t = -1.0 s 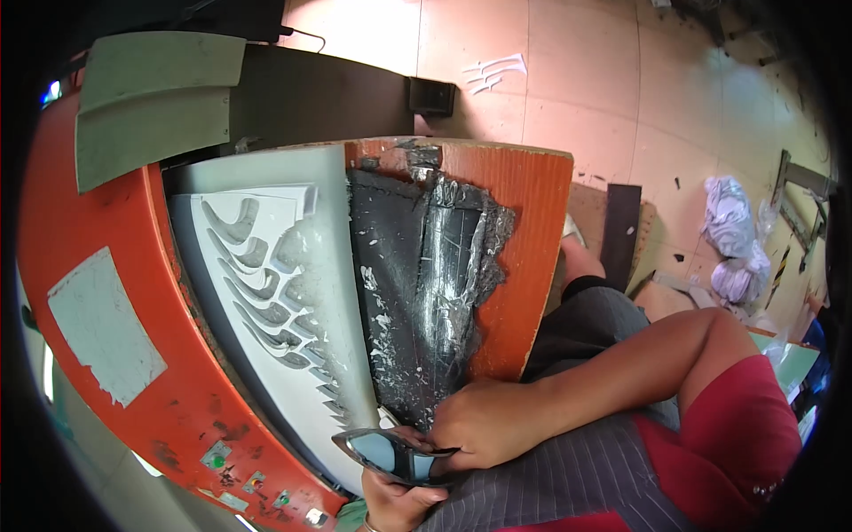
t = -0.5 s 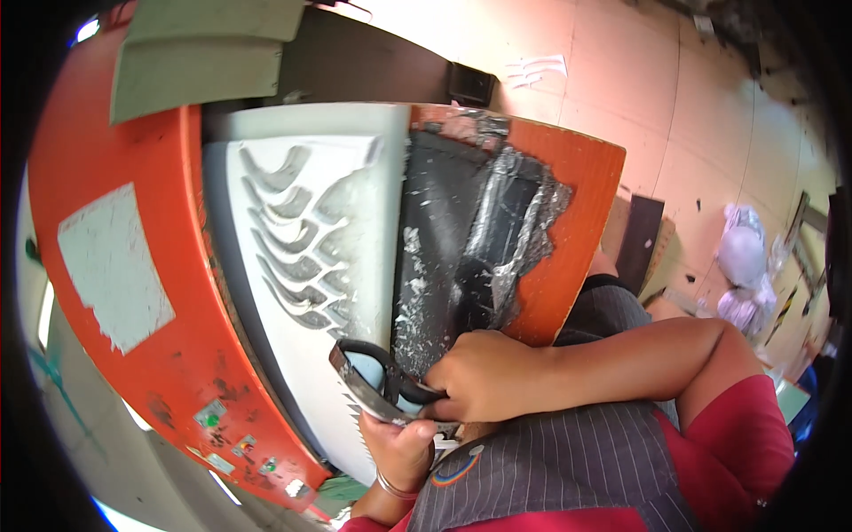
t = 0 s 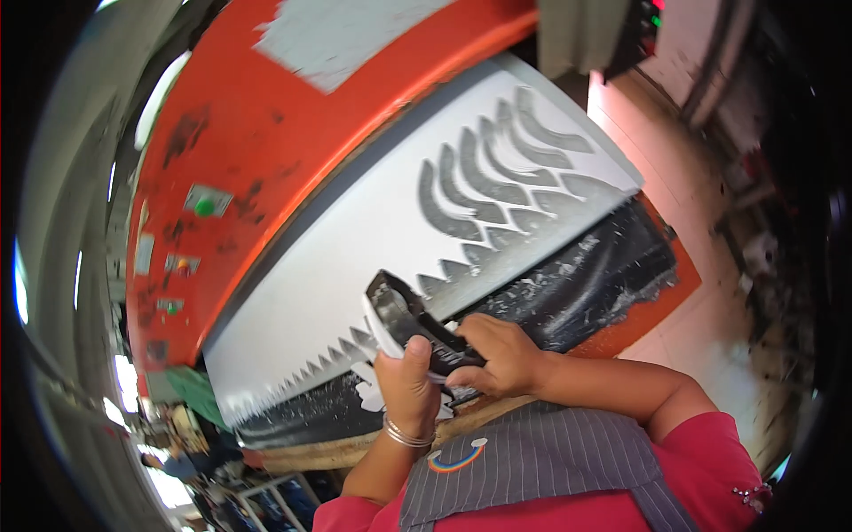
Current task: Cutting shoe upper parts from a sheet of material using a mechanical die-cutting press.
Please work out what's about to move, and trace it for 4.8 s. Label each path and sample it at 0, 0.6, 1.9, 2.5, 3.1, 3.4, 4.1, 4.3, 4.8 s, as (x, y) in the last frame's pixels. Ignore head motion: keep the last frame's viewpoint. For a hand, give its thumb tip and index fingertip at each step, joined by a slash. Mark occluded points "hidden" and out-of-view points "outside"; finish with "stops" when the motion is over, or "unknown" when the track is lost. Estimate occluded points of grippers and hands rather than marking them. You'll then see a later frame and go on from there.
curved black metal cutting die: (415, 326) (387, 240) (407, 217) (426, 258) (426, 258) (426, 258) (442, 278) (494, 311) (478, 488)
stack of curved white cut pieces: (381, 332) (369, 374) hidden (392, 434) stops
left hand: (417, 344)/(411, 312) (361, 385)/(340, 365) (414, 221)/(395, 200) (188, 386)/(178, 396) (395, 447)/(390, 440) (402, 438)/(402, 436) (462, 356)/(445, 329) (467, 359)/(451, 331) (506, 495)/(501, 460)
right hand: (452, 378)/(453, 337) (413, 280)/(426, 249) (455, 258)/(451, 215) (224, 364)/(211, 336) (456, 448)/(450, 425) (464, 434)/(455, 416) (452, 298)/(478, 273) (515, 308)/(512, 301) (510, 470)/(493, 458)

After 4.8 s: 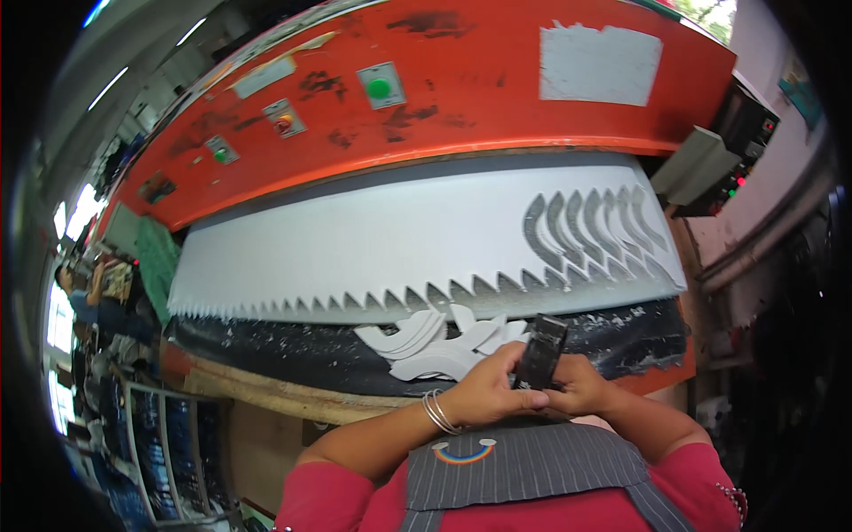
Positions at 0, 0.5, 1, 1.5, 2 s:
curved black metal cutting die: (541, 354) (518, 348) (494, 331) (482, 293) (451, 305)
stack of curved white cut pieces: hidden (496, 348) (463, 330) (443, 327) (397, 350)
left hand: (545, 403)/(545, 362) (532, 397)/(514, 354) (515, 378)/(500, 350) (427, 299)/(447, 310) (376, 340)/(403, 349)
right hand: (536, 397)/(523, 378) (508, 385)/(505, 367) (478, 373)/(491, 362) (492, 325)/(473, 328) (463, 342)/(459, 340)

